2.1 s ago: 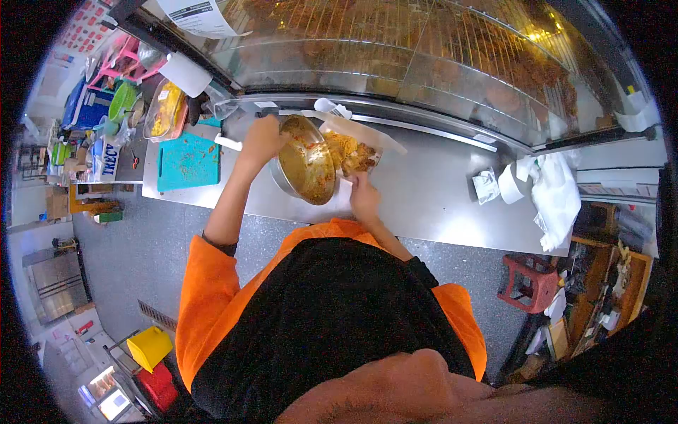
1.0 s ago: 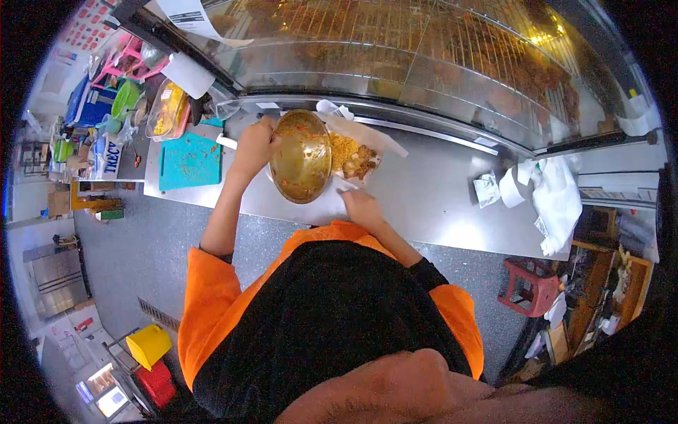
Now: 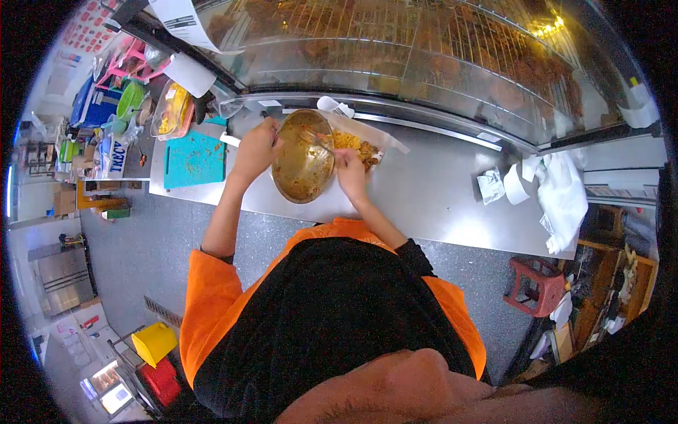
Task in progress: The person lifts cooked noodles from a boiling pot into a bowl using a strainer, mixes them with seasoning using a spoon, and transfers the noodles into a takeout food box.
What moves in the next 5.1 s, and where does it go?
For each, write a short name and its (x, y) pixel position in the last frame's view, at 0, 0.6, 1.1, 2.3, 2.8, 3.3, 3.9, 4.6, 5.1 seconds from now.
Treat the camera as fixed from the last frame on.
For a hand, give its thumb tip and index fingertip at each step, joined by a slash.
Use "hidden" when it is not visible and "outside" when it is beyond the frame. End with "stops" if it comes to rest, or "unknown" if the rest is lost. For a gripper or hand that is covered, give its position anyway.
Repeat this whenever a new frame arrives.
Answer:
stainless steel mixing bowl: (303, 156) (303, 161) (305, 160) (276, 169) (274, 168) (269, 169) (265, 168) (258, 171) (259, 188)
metal fork: (325, 146) (324, 166) hidden (358, 137) (364, 163) (390, 174) (367, 158) (351, 155) (283, 191)
left hand: (280, 138)/(276, 128) (281, 139)/(273, 132) (277, 138)/(269, 137) (248, 151)/(238, 146) (246, 155)/(240, 149) (243, 156)/(237, 150) (239, 156)/(231, 151) (230, 176)/(224, 170) (235, 207)/(231, 205)
right hand: (337, 158)/(337, 152) (334, 175)/(336, 172) (345, 181)/(346, 177) (372, 152)/(374, 148) (379, 168)/(380, 166) (404, 176)/(406, 177) (382, 168)/(380, 162) (362, 157)/(361, 153) (294, 189)/(298, 182)

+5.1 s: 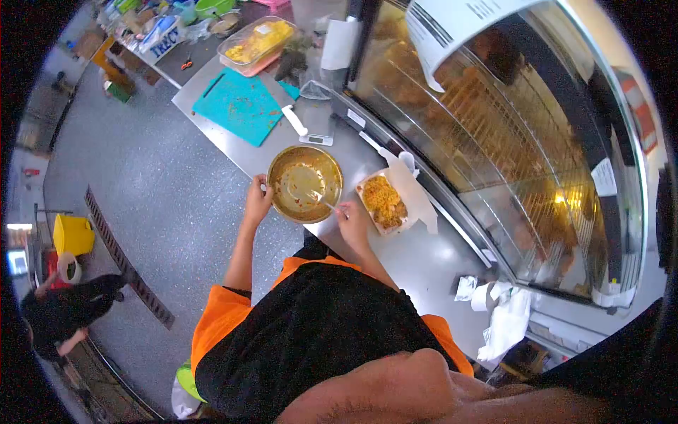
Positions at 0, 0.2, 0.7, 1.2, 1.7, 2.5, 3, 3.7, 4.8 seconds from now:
stainless steel mixing bowl: (304, 184) (300, 188) (279, 238) (219, 336) (164, 310) (132, 343) (135, 373) (152, 402) (172, 421)
metal fork: (326, 204) (316, 209) (293, 240) (221, 336) (160, 311) (128, 343) (129, 371) (147, 403) (160, 415)
left hand: (271, 185)/(267, 180) (265, 197)/(260, 194) (266, 270)/(261, 269) (228, 359)/(228, 358) (176, 331)/(176, 333) (140, 355)/(142, 355) (141, 378)/(143, 380) (157, 406)/(159, 407) outside
right hand: (339, 209)/(344, 205) (330, 210)/(332, 212) (316, 247)/(317, 255) (236, 332)/(240, 333) (165, 303)/(167, 301) (125, 336)/(127, 336) (124, 365)/(126, 365) (142, 398)/(143, 398) (162, 415)/(164, 415)

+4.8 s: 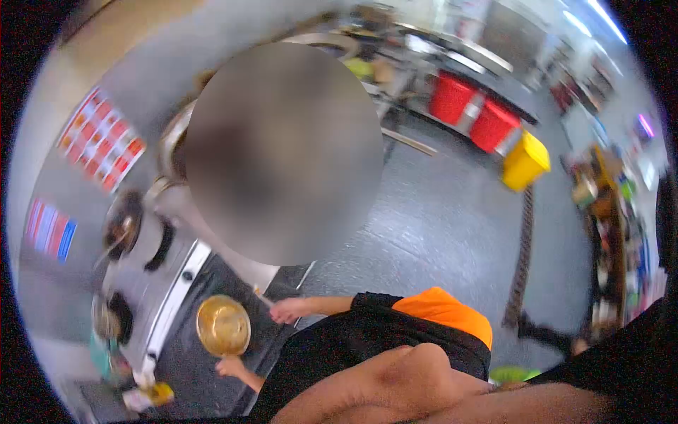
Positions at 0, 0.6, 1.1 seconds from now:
left hand: (218, 354)/(215, 358) (443, 273)/(439, 265) (489, 284)/(483, 280)
right hand: (276, 312)/(272, 317) (450, 329)/(445, 327) (487, 353)/(482, 353)

